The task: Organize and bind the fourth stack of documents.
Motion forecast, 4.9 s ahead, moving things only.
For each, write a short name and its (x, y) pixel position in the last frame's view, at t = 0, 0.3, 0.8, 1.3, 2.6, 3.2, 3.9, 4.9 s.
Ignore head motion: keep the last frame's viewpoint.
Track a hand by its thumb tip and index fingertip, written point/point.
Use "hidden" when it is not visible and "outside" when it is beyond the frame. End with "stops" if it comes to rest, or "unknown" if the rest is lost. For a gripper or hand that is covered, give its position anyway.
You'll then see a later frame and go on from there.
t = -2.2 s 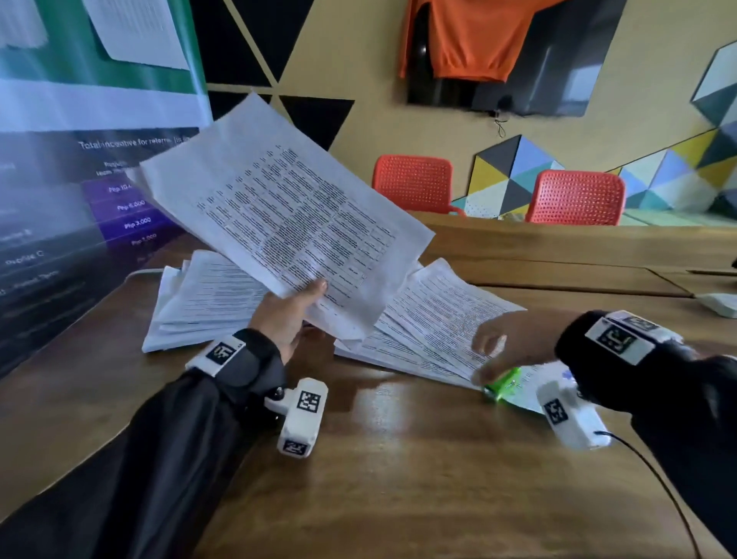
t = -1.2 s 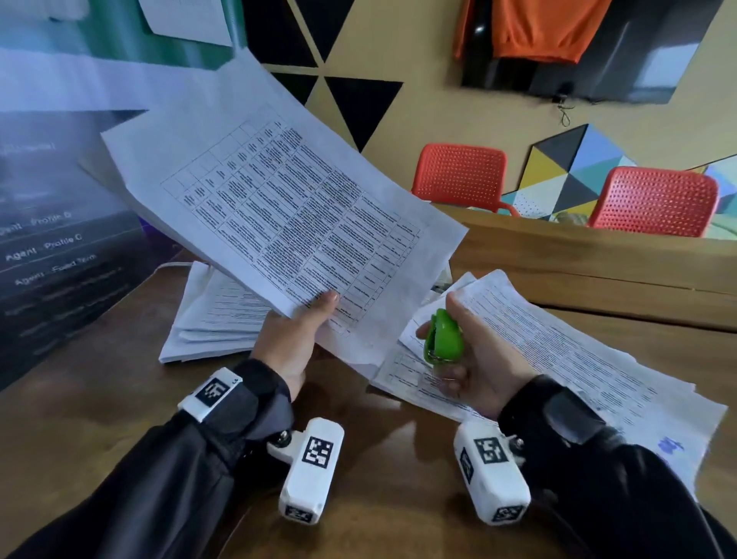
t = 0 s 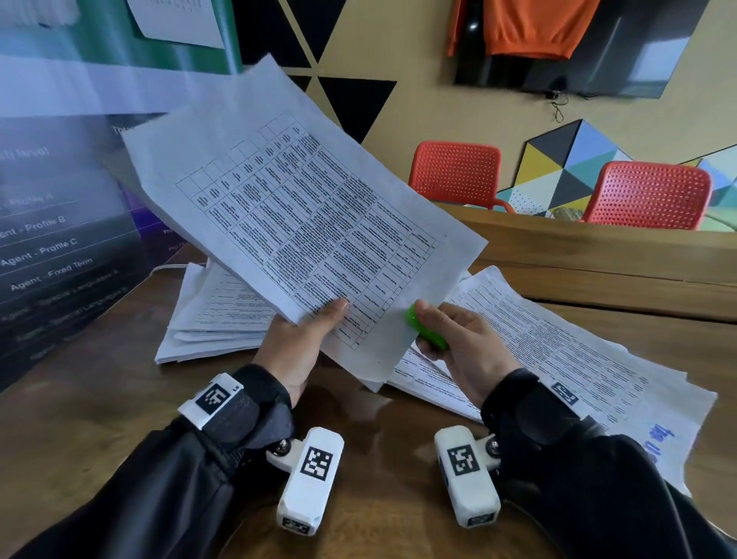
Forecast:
printed document set with table: (305, 225) (290, 227) (261, 276) (248, 292) stops
document set with blue stamp: (550, 355) (550, 355) (550, 355) (550, 355) (455, 311) (407, 394) (412, 407) (408, 411)
small green stapler: (426, 326) (427, 321) (470, 306) (474, 330) (468, 191) (430, 290) (399, 335) (389, 325)
left hand: (344, 301)/(339, 288) (330, 295)/(323, 286) (301, 302)/(309, 302) (414, 337)/(379, 332) (429, 248)/(402, 240) (350, 357)/(335, 357) (364, 352)/(366, 350) (359, 332)/(367, 337)
right hand: (421, 303)/(410, 320) (432, 293)/(408, 305) (457, 297)/(466, 299) (455, 328)/(465, 321) (470, 226)/(443, 194) (402, 277)/(420, 270) (390, 352)/(389, 330) (384, 335)/(379, 324)

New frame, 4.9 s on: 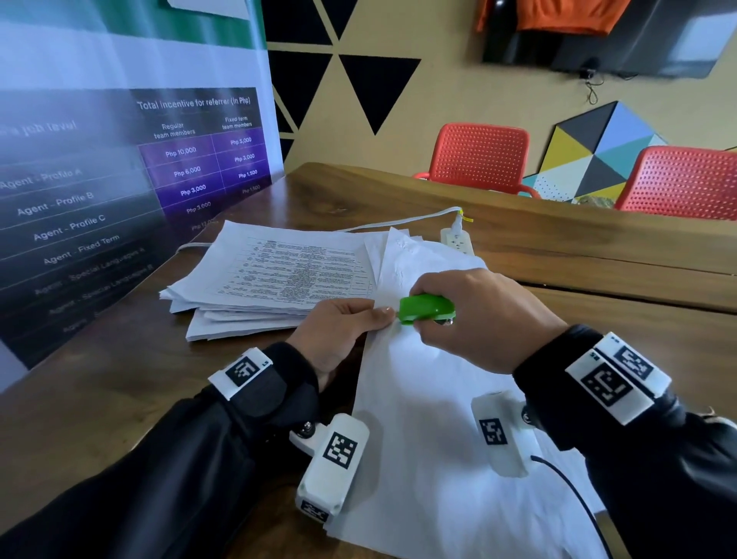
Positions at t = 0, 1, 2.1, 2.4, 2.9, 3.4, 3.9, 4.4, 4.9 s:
document set with blue stamp: (443, 398) (441, 399) (445, 391) (446, 392) (445, 395) (451, 391) (447, 388) (441, 394) (422, 329)
small green stapler: (426, 309) (419, 305) (436, 298) (437, 299) (426, 310) (430, 306) (431, 305) (434, 316) (542, 256)
left hand: (392, 315)/(401, 321) (386, 311)/(394, 314) (392, 320)/(399, 307) (394, 319)/(399, 315) (389, 309)/(393, 320) (394, 305)/(400, 312) (393, 300)/(400, 308) (389, 307)/(391, 312) (366, 247)/(376, 249)
right hand: (421, 319)/(415, 307) (409, 313)/(409, 304) (413, 303)/(420, 308) (414, 301)/(420, 307) (417, 322)/(413, 309) (423, 317)/(404, 301) (419, 316)/(404, 301) (415, 325)/(400, 299) (444, 278)/(435, 235)

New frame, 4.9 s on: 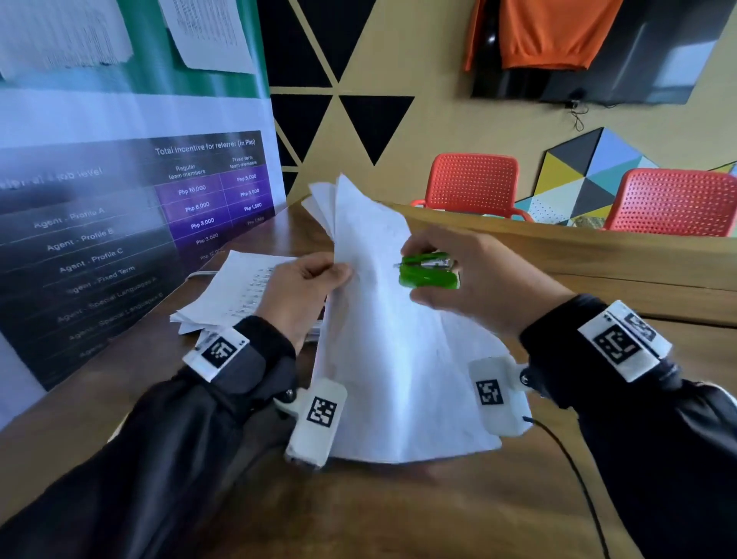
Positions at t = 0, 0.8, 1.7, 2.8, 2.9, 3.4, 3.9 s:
document set with blue stamp: (397, 340) (432, 359) (428, 387) (430, 386) (425, 385) stops
small green stapler: (428, 271) (463, 256) (370, 321) (371, 312) (371, 313) (425, 371) (425, 371)
left hand: (349, 270)/(357, 272) (381, 304)/(380, 275) (368, 325)/(373, 329) (366, 317)/(372, 323) (366, 317)/(372, 325) (369, 322)/(374, 324) (377, 321)/(382, 329)
right hand: (413, 295)/(404, 258) (419, 266)/(415, 264) (383, 339)/(379, 325) (377, 325)/(387, 324) (376, 319)/(388, 330) (373, 344)/(388, 337) (383, 325)/(391, 333)

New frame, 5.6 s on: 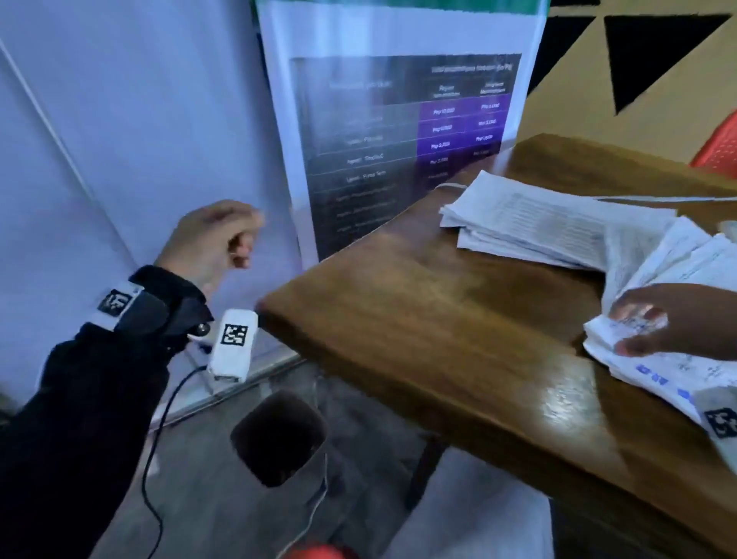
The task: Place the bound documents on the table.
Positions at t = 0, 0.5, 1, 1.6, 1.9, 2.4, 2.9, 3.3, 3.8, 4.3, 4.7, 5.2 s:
document set with blue stamp: (679, 294) (679, 294) (679, 294) (730, 354) outside outside outside outside outside (722, 247) (711, 253) outside

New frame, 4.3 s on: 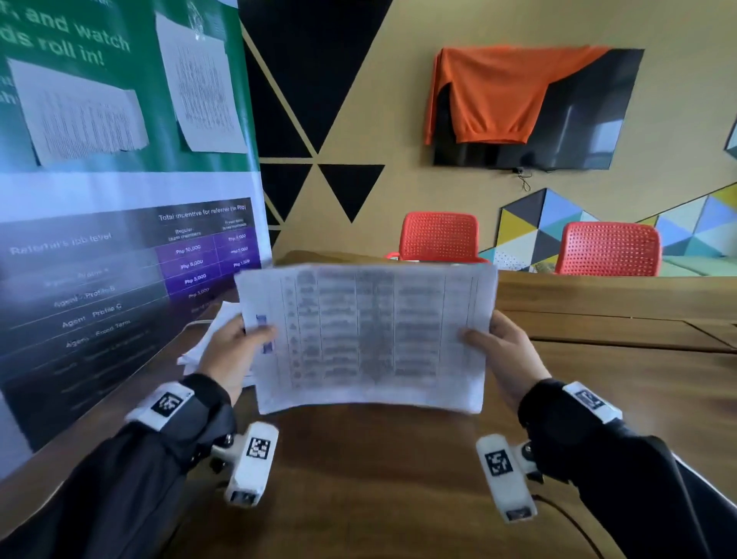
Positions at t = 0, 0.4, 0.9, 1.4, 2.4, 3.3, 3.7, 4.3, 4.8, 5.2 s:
document set with blue stamp: (371, 338) (375, 340) (402, 279) (384, 266) (334, 268) (339, 271) (348, 270) (345, 299) (297, 320) (303, 327)
small green stapler: hidden hidden hidden hidden (431, 334) (437, 334) (435, 336) (475, 366) (465, 372) (465, 372)
left hand: (279, 327)/(278, 315) (283, 358)/(289, 341) (288, 278)/(276, 275) (410, 323)/(409, 331) (369, 325)/(367, 337) (368, 330)/(361, 332) (376, 334)/(369, 334) (366, 344)/(361, 345) (345, 324)/(354, 358) (257, 359)/(244, 361)
right hand: (465, 331)/(459, 314) (458, 348)/(452, 331) (466, 305)/(462, 291) (463, 303)/(456, 305) (437, 324)/(425, 329) (444, 336)/(427, 335) (434, 337)/(429, 343) (464, 350)/(473, 365) (417, 323)/(438, 345) (366, 335)/(390, 344)

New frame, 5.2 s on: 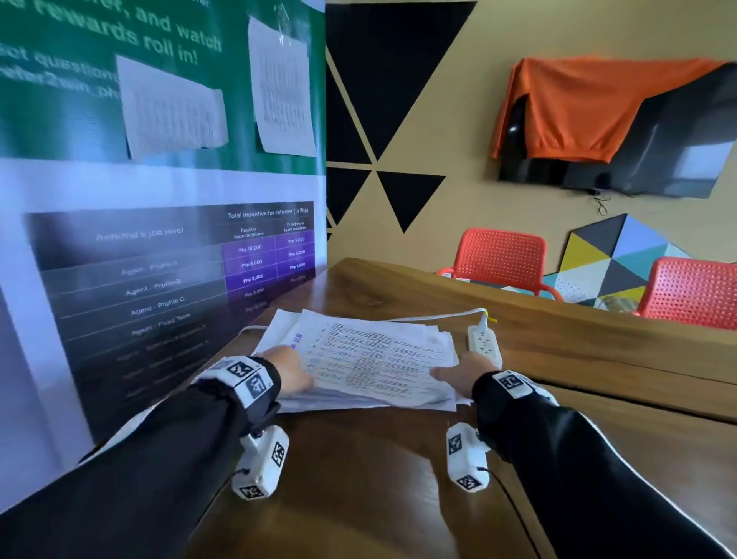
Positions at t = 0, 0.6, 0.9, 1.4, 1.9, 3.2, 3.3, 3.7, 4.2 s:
document set with blue stamp: (374, 360) (367, 364) (388, 365) (418, 397) (412, 374) (453, 304) (465, 300) (476, 337) (468, 336)
thick pile of printed documents: (334, 401) (334, 401) (306, 422) (416, 301) (426, 296) (476, 314) (494, 314) (500, 352) (494, 347)
left hand: (313, 381)/(299, 380) (291, 387)/(290, 394) (296, 364)/(277, 352) (311, 374)/(318, 366) (310, 360)/(312, 339) (392, 267)/(395, 270) (395, 279)/(399, 281) (407, 337)/(407, 333) (405, 363)/(403, 359)
right hand: (432, 368)/(457, 382) (427, 369)/(436, 373) (462, 383)/(460, 361) (504, 398)/(500, 374) (510, 391)/(514, 362) (567, 267)/(623, 204) (537, 310)/(553, 280) (536, 381)/(535, 357) (527, 404)/(523, 388)

